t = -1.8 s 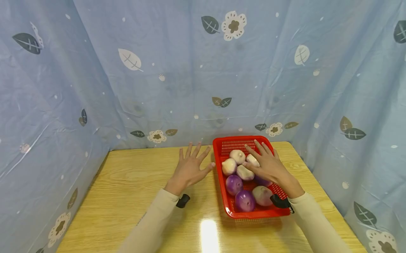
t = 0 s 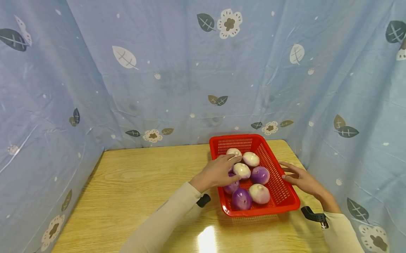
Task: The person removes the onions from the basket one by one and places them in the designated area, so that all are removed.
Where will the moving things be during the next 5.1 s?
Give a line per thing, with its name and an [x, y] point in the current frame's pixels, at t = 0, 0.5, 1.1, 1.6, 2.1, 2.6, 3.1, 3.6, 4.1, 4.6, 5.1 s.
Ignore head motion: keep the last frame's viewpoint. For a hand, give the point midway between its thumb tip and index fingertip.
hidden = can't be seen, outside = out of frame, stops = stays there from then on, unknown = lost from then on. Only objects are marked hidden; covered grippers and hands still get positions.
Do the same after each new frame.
purple onion: [242, 199] [242, 199] [242, 199] [242, 199] [243, 200] [246, 199] [251, 189] [247, 181] [237, 171] [221, 162] [203, 153]
left hand: [242, 167] [253, 173] [260, 185] [256, 195] [252, 201] [251, 199] [255, 188] [250, 179] [239, 169] [222, 159] [204, 151]

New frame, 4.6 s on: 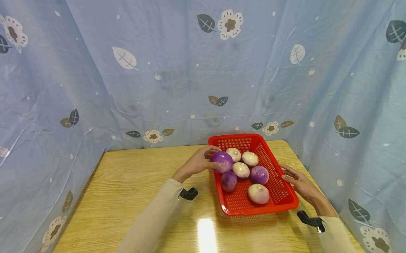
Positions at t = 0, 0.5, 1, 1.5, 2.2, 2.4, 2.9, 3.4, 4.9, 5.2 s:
purple onion: [221, 162] [204, 154] [188, 153] [180, 153] [188, 157] stops
left hand: [223, 160] [204, 152] [187, 150] [180, 152] [187, 155] [189, 156] [189, 157] [185, 153] [226, 151] [237, 157]

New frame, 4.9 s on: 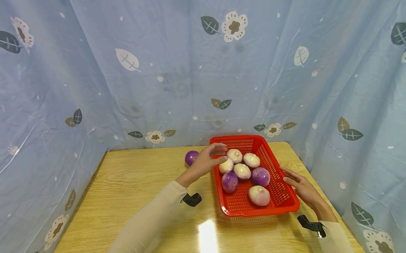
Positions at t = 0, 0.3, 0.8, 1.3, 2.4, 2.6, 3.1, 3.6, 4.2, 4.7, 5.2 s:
pale pinkish-white onion: [259, 195] [259, 195] [259, 195] [259, 195] [259, 195] [259, 195] [259, 196] [260, 192] [257, 176] [247, 169] [237, 166]
left hand: [228, 153] [239, 159] [253, 167] [259, 171] [263, 188] [263, 190] [264, 192] [264, 188] [257, 170] [247, 164] [236, 161]

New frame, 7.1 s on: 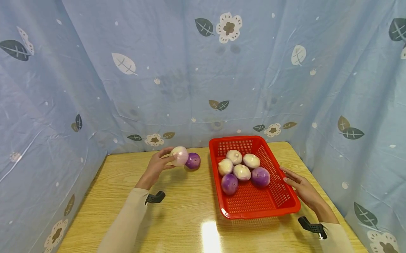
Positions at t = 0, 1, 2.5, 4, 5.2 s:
pale pinkish-white onion: [179, 156] [173, 162] stops
left hand: [176, 153] [169, 158] [168, 153] [210, 149] [247, 159]

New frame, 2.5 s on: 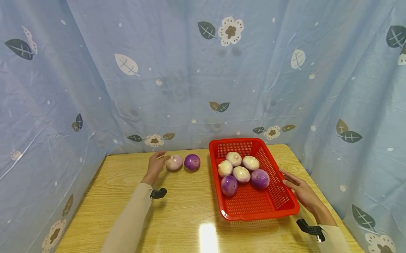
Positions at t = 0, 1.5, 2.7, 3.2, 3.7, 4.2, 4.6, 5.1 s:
left hand: [168, 154] [211, 150] [247, 161] [258, 167] [263, 171] [268, 174] [268, 177] [268, 183]

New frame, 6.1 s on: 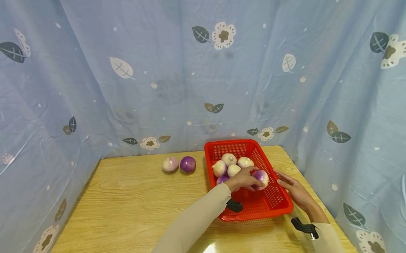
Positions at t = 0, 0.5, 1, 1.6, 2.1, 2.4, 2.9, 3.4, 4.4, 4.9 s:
purple and white onion: [259, 180] [255, 173] [245, 168] [232, 165] [212, 164] [199, 167] [181, 169] [167, 168] [149, 165] [152, 165]
left hand: [264, 179] [258, 172] [249, 167] [234, 163] [211, 163] [198, 167] [179, 170] [164, 169] [148, 164] [153, 164]

